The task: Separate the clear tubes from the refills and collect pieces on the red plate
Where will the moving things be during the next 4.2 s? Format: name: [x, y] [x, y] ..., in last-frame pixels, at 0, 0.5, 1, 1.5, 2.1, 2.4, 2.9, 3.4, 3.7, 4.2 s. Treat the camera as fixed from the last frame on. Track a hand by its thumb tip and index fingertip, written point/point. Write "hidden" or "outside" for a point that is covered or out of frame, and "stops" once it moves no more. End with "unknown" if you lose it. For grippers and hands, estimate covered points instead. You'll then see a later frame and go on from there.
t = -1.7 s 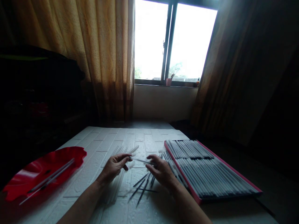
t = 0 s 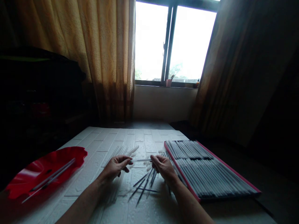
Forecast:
clear pen tube with refill: [143, 161] [149, 159] [156, 165] [145, 168] [145, 170] [144, 170] [144, 174] [142, 170] [150, 160] [204, 164]
small translucent pen tip: hidden hidden [132, 161] [136, 161] [137, 163] [137, 163] [137, 167] [134, 163] [142, 151] hidden
left hand: [133, 159]/[132, 160] [136, 167]/[138, 162] [133, 164]/[134, 162] [137, 162]/[136, 161] [137, 162]/[136, 162] [137, 162]/[136, 163] [138, 164]/[137, 165] [135, 159]/[134, 163] [129, 153]/[132, 160] [126, 150]/[129, 158]
right hand: [151, 154]/[153, 164] [152, 153]/[154, 159] [153, 153]/[149, 154] [143, 167]/[141, 169] [141, 167]/[138, 172] [139, 170]/[134, 167] [137, 171]/[133, 176] [142, 172]/[140, 171] [151, 163]/[149, 163] [196, 162]/[193, 156]

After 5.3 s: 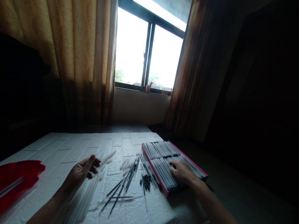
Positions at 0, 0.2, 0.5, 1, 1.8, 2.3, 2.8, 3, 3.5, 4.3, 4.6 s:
right hand: [171, 167]/[167, 164] [171, 166]/[168, 165] [172, 161]/[169, 161] [173, 165]/[172, 162] [174, 170]/[168, 166] [172, 169]/[167, 163] [171, 165]/[166, 162] [170, 161]/[164, 157] [165, 160]/[160, 160] [108, 161]/[103, 159] [101, 163]/[99, 166]

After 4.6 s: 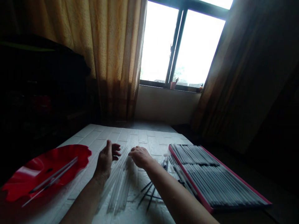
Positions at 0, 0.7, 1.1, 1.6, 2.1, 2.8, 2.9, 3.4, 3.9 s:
clear pen tube: [128, 159] [169, 154] [177, 152] [164, 161] [159, 168] [156, 166] [154, 168] [159, 162] [163, 156]
dark pen refill: [147, 186] [147, 186] [150, 180] [144, 159] [147, 162] hidden hidden hidden hidden
left hand: [111, 140]/[119, 147] [147, 185]/[147, 184] [144, 179]/[145, 182] [141, 160]/[139, 163] [139, 159]/[139, 161] [145, 161]/[143, 149] [148, 160]/[142, 150] [153, 181]/[150, 171] [156, 197]/[156, 194]
right hand: [133, 156]/[130, 159] [168, 151]/[165, 147] [178, 150]/[174, 147] [161, 159]/[157, 161] [155, 166]/[154, 167] [153, 166]/[149, 165] [152, 167]/[148, 167] unknown

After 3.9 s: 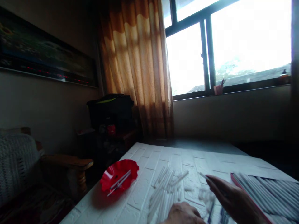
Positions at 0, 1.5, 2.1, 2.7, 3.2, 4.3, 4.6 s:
clear pen tube: [214, 184] [216, 187] [239, 179] [231, 181] [206, 194] [200, 202] [199, 201]
small black end plug: hidden hidden hidden hidden [185, 188] [189, 197] [188, 197]
left hand: outside [179, 193]/[183, 194] [199, 208]/[205, 214] outside [187, 186]/[186, 186] [188, 196]/[189, 197] [188, 197]/[190, 200]
right hand: [207, 183]/[203, 178] [210, 183]/[205, 185] [237, 173]/[231, 174] [230, 175]/[221, 176] [202, 191]/[202, 195] [199, 203]/[197, 205] [198, 203]/[194, 203]

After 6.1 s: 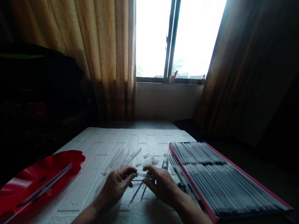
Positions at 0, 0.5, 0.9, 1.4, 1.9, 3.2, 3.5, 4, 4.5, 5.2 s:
clear pen tube: [146, 175] [146, 174] [146, 174] [146, 174] [146, 171] [146, 166] [147, 167] [151, 162] [169, 162] [155, 171]
small black end plug: [136, 174] [136, 174] [136, 174] [134, 172] [133, 170] [132, 166] [133, 169] [138, 170] hidden hidden
left hand: [137, 175]/[137, 173] [137, 174]/[137, 172] [136, 174]/[137, 172] [135, 173]/[136, 171] [134, 170]/[134, 168] [133, 166]/[131, 168] [134, 169]/[133, 169] [138, 171]/[136, 168] [137, 164]/[139, 162] [140, 166]/[139, 164]
right hand: [146, 180]/[143, 174] [145, 177]/[142, 173] [146, 175]/[144, 178] [145, 175]/[143, 175] [147, 172]/[145, 172] [153, 162]/[155, 166] [153, 163]/[154, 164] [158, 156]/[157, 161] [169, 149]/[163, 150] [150, 170]/[148, 172]

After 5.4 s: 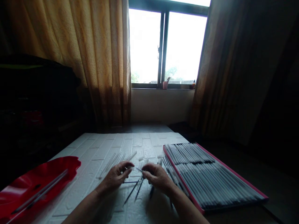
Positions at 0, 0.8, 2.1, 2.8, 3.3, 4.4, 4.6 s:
clear pen tube: [146, 173] [144, 176] [138, 179] [135, 180] [134, 191] [137, 178] [138, 177]
small translucent pen tip: [132, 168] [132, 169] [129, 172] [123, 174] hidden [129, 172] [131, 173]
left hand: [134, 169]/[134, 167] [134, 170]/[134, 171] [130, 165]/[123, 177] [123, 155]/[128, 167] [126, 157]/[138, 162] [129, 166]/[121, 177] [131, 166]/[123, 177]
right hand: [143, 173]/[141, 175] [140, 176]/[136, 176] [137, 178]/[137, 185] [133, 181]/[135, 187] [129, 193]/[131, 196] [135, 177]/[138, 186] [136, 177]/[136, 183]

